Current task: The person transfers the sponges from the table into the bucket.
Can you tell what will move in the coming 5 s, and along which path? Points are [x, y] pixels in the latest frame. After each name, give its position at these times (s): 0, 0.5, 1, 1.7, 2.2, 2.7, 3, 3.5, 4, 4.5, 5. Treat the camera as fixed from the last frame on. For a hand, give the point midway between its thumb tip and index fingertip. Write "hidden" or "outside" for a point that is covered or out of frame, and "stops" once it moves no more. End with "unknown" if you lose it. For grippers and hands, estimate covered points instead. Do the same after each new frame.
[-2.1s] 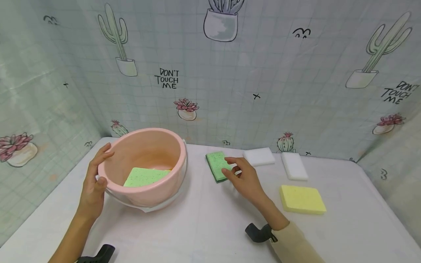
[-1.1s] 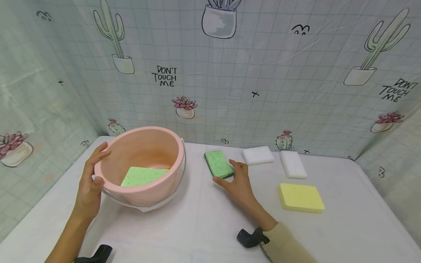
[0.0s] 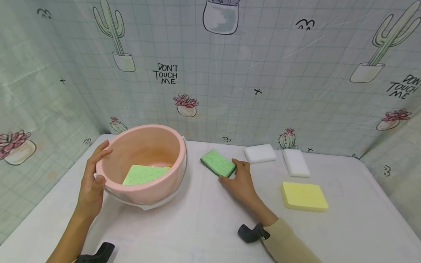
green sponge with dark scouring side: [218, 164] [218, 164] [219, 164] [220, 161] [217, 155] [214, 140] [203, 134] [177, 137] [148, 150] [136, 160] [133, 163]
right hand: [227, 169] [227, 169] [229, 169] [228, 167] [227, 159] [225, 146] [217, 140] [191, 141] [164, 153] [151, 160] [146, 164]

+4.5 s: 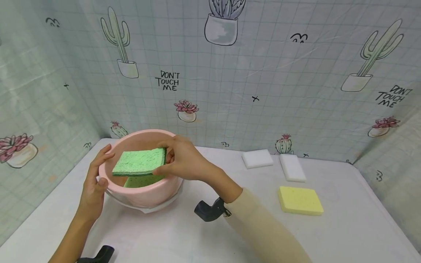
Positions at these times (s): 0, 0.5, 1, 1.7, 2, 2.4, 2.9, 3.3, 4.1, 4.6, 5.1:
green sponge with dark scouring side: [139, 162] [137, 165] [138, 169] [141, 176] [146, 175] stops
right hand: [153, 162] [149, 166] [146, 168] [142, 167] [141, 163] [160, 160] [194, 162] [221, 158] [254, 155] [262, 156] [261, 160]

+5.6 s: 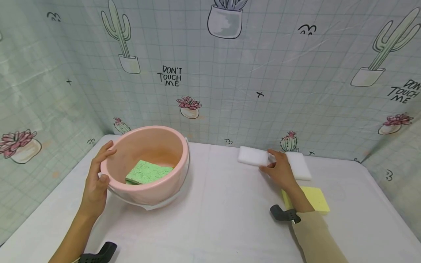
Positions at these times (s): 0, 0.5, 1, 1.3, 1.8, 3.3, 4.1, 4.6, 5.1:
white foam sponge: [254, 156] [252, 157] [250, 155] [246, 152] [237, 146] [184, 127] [156, 133] [149, 139] [147, 144]
right hand: [265, 160] [262, 163] [259, 163] [255, 159] [249, 154] [202, 138] [174, 140] [165, 145] [163, 148]

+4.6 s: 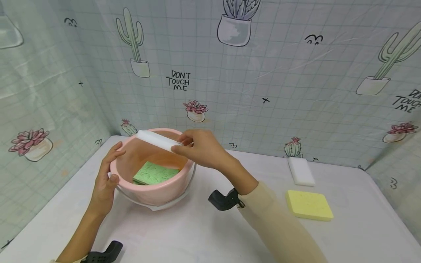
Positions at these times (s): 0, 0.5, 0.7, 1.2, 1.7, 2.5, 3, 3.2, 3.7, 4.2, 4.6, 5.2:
white foam sponge: [160, 141] [158, 145] [157, 149] [158, 158] [158, 158] [165, 159] stops
right hand: [173, 147] [171, 150] [169, 153] [169, 156] [170, 155] [178, 148] [212, 143] [227, 146] [267, 153] [293, 161] [305, 163] [306, 170]

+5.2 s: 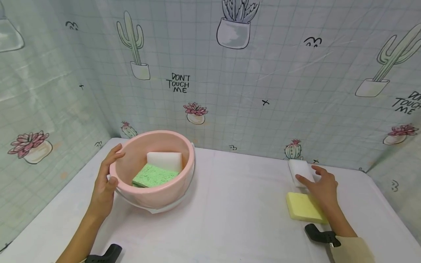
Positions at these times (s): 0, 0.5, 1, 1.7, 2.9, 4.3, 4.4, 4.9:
white foam sponge: [301, 172] [303, 172] [302, 172] [301, 170] [271, 153] [213, 135] [204, 134] [171, 138]
right hand: [306, 172] [304, 173] [302, 178] [304, 174] [280, 160] [222, 144] [214, 144] [182, 144]

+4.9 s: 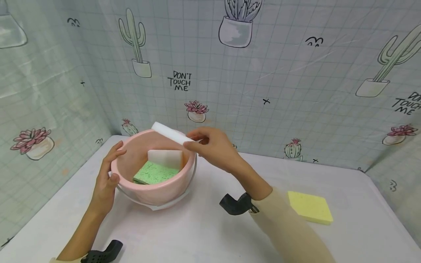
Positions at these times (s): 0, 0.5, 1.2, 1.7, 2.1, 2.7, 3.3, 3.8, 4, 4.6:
white foam sponge: [173, 135] [158, 144] [156, 154] [159, 154] [160, 155] [163, 146] [167, 162] stops
right hand: [184, 142] [167, 148] [164, 156] [165, 153] [166, 150] [171, 141] [172, 146] [176, 145] [189, 142] [244, 159]

